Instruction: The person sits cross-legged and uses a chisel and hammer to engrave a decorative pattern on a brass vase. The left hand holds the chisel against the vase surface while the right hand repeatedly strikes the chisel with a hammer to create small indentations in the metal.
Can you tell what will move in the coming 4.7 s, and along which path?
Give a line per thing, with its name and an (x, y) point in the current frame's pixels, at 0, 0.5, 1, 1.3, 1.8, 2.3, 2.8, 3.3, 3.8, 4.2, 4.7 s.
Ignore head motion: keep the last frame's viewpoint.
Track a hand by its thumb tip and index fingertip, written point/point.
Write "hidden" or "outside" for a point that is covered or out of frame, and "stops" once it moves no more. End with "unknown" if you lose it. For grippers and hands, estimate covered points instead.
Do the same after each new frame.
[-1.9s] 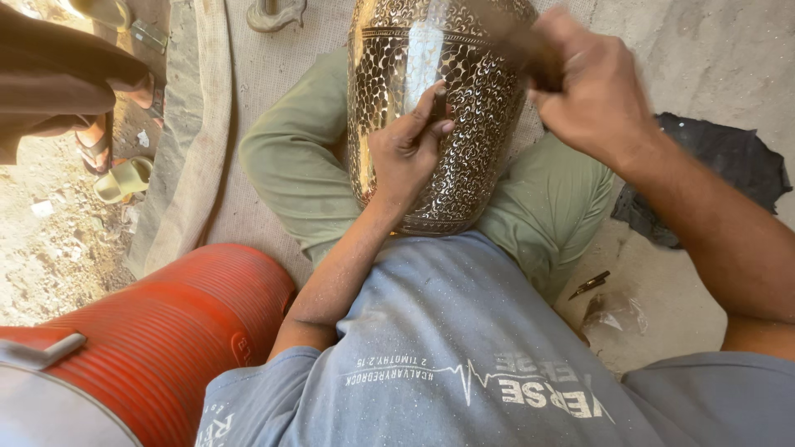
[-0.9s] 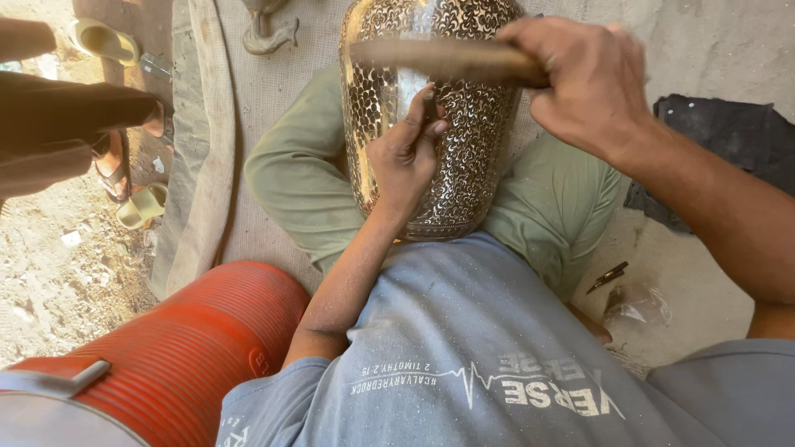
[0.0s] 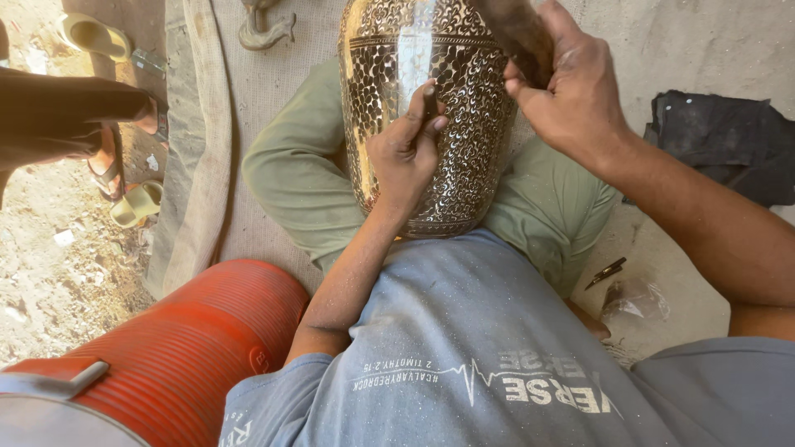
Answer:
wooden hammer stick: (515, 31) (475, 61) (467, 30) (547, 10) (452, 64) (450, 25) (449, 54) (461, 64) (501, 101) (488, 120) (524, 112)
small metal chisel: (430, 104) (426, 103) (413, 106) (422, 97) (414, 106) (408, 96) (407, 96) (413, 95) (443, 115) stops
left hand: (435, 118)/(428, 80) (436, 116)/(424, 78) (430, 117)/(412, 83) (428, 111)/(418, 74) (425, 113)/(412, 75) (420, 113)/(405, 76) (417, 111)/(404, 73) (420, 111)/(413, 79) (442, 130)/(465, 96) (444, 131)/(470, 105) (439, 133)/(465, 106)
right hand: (513, 83)/(494, 54) (546, 72)/(535, 69) (503, 73)/(487, 40) (517, 41)/(510, 8) (522, 61)/(498, 33) (512, 70)/(486, 33) (497, 63)/(491, 33) (519, 92)/(509, 74) (494, 159)/(525, 123) (505, 151)/(519, 125) (509, 165)/(528, 138)

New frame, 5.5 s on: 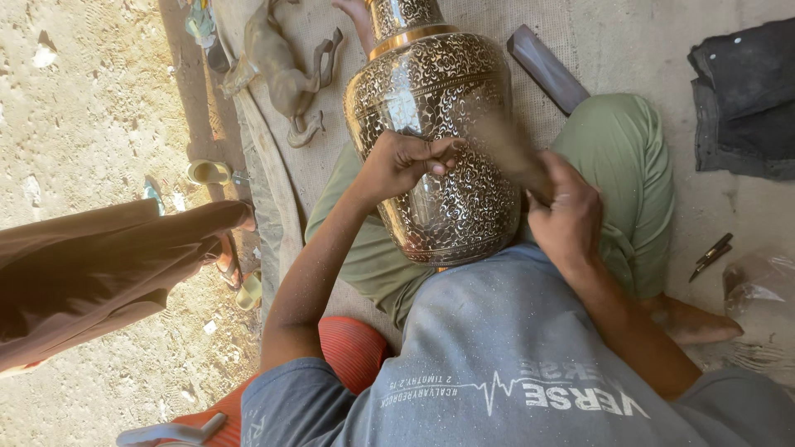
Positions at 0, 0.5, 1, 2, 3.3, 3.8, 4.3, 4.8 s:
wooden hammer stick: (512, 151) (516, 149) (566, 152) (508, 172) (496, 187) (536, 161) (505, 177) (504, 183)
small metal chisel: (450, 150) (450, 152) (465, 156) (447, 170) (433, 172) (441, 173) (447, 173) (449, 177)
left hand: (447, 167)/(459, 146) (443, 164)/(458, 141) (458, 170)/(474, 155) (444, 178)/(456, 167) (438, 185)/(455, 167) (434, 183)/(451, 170) (437, 181)/(455, 170) (441, 184)/(456, 182)
right hand: (531, 186)/(539, 153) (537, 192)/(541, 156) (534, 181)/(548, 167) (529, 204)/(530, 173) (523, 205)/(540, 176) (526, 208)/(537, 176) (538, 212)/(541, 180) (532, 203)/(541, 182)

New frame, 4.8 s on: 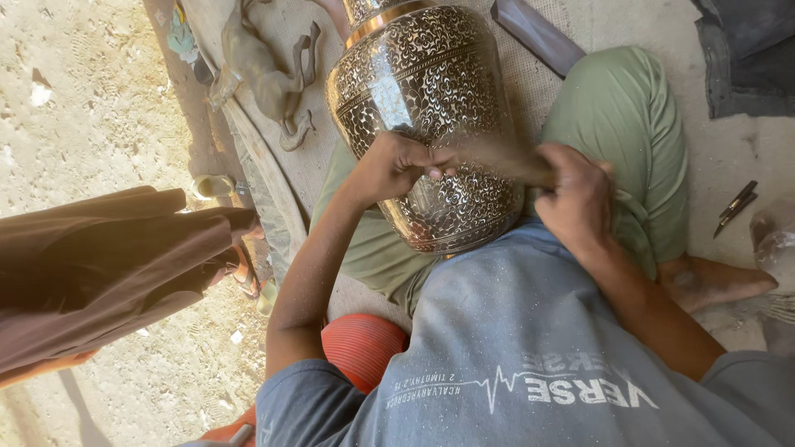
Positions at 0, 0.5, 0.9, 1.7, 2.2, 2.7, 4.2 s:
wooden hammer stick: (503, 159) (548, 146) (565, 123) (540, 129) (517, 138) (523, 132) (513, 85)
small metal chisel: (445, 160) (454, 164) (454, 151) (450, 150) (448, 150) (447, 152) (430, 89)
engraved brass vase: (425, 124) (425, 124) (426, 125) (428, 124) (431, 123) (431, 123) (410, 133)
left hand: (437, 168)/(452, 164) (446, 165)/(457, 168) (453, 166)/(464, 140) (447, 161)/(458, 141) (442, 154)/(457, 145) (441, 158)/(456, 144) (434, 108)/(441, 71)
right hand: (535, 175)/(542, 152) (538, 172)/(545, 150) (532, 168)/(546, 137) (533, 174)/(539, 147) (546, 177)/(547, 151) (537, 179)/(544, 154) (538, 132)/(545, 93)

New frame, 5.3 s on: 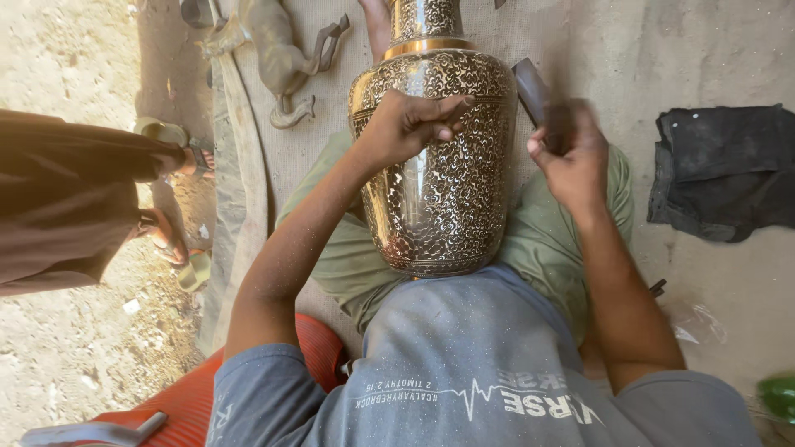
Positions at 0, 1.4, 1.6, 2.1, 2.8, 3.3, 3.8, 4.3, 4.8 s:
wooden hammer stick: (558, 109) (527, 111) (533, 110) (512, 102) (591, 92) (524, 74) (528, 56) (513, 64) (509, 60)
small metal chisel: (455, 114) (451, 115) (451, 113) (452, 113) (470, 118) (451, 100) stops
left hand: (455, 126)/(470, 100) (447, 128)/(453, 129) (450, 126)/(457, 126) (449, 127)/(464, 107) (466, 129)/(482, 110) (458, 115)/(463, 87) (456, 115)/(460, 104) (455, 115)/(460, 107) (455, 113)/(458, 113)
right hand: (528, 139)/(550, 98) (531, 146)/(542, 112) (528, 144)/(540, 109) (531, 152)/(536, 115) (533, 140)/(542, 117) (533, 100)/(540, 62) (538, 92)/(526, 58) (526, 98)/(524, 52) (527, 97)/(516, 63)

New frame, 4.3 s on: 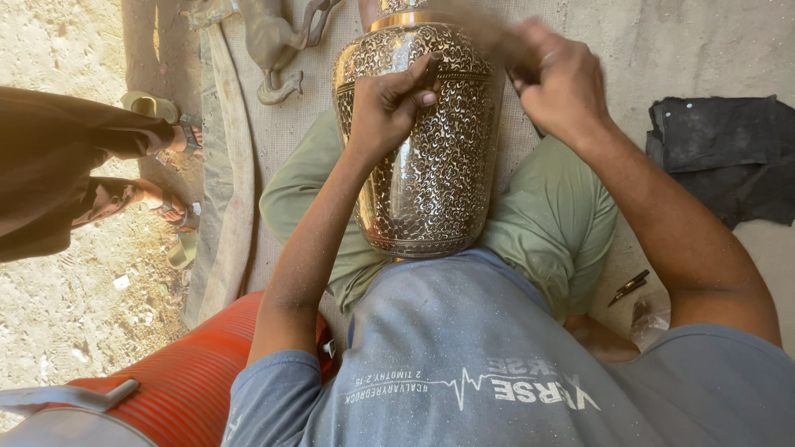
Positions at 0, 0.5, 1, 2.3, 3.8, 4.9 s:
wooden hammer stick: (497, 40) (493, 35) (539, 25) (493, 47) (443, 26) (408, 38)
small metal chisel: (430, 73) (431, 72) (437, 72) (422, 67) (402, 72) (405, 77)
left hand: (435, 91)/(440, 83) (436, 89)/(438, 90) (439, 90)/(444, 78) (433, 79)/(424, 50) (408, 88)/(396, 50) (415, 86)/(406, 53)
right hand: (510, 77)/(508, 27) (511, 76)/(499, 38) (508, 74)/(506, 33) (537, 53)/(523, 42) (475, 34)/outside (471, 36)/(442, 6)

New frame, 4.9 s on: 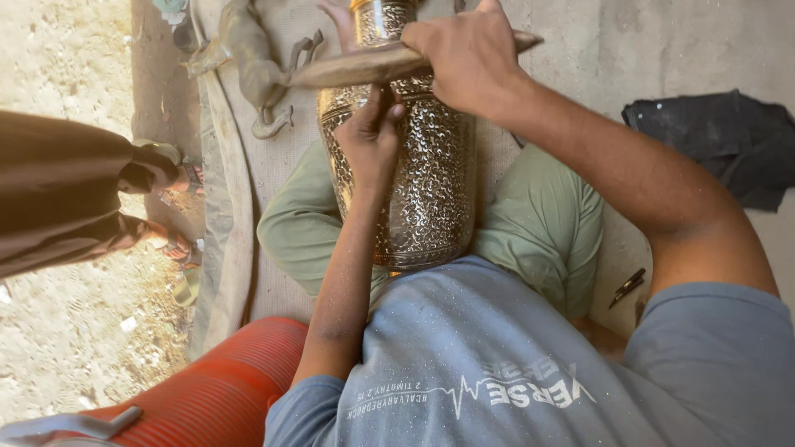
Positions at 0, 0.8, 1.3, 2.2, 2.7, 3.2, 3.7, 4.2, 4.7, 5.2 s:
wooden hammer stick: (385, 62) outside outside (487, 31) (440, 40) (452, 30) (470, 42) (435, 52) (460, 43) (424, 58)
small metal chisel: (386, 98) (386, 84) (382, 82) (384, 83) (383, 84) (384, 86) (380, 88) (390, 89) stops
left hand: (396, 106)/(384, 75) (404, 95)/(381, 62) (400, 91)/(376, 61) (400, 90)/(371, 63) (398, 89)/(372, 60) (400, 90)/(377, 61) (396, 101)/(376, 67) (401, 101)/(400, 83) (403, 105)/(402, 91) (399, 107)/(397, 88)
right hand: (444, 55)/(414, 30) (473, 19)/(450, 9) (482, 10)/(461, 1) (496, 35)/(492, 42) (482, 31)/(477, 32) (463, 36)/(462, 40) (476, 76)/(486, 29) (467, 63)/(453, 32) (463, 67)/(457, 45) (475, 75)/(460, 52)

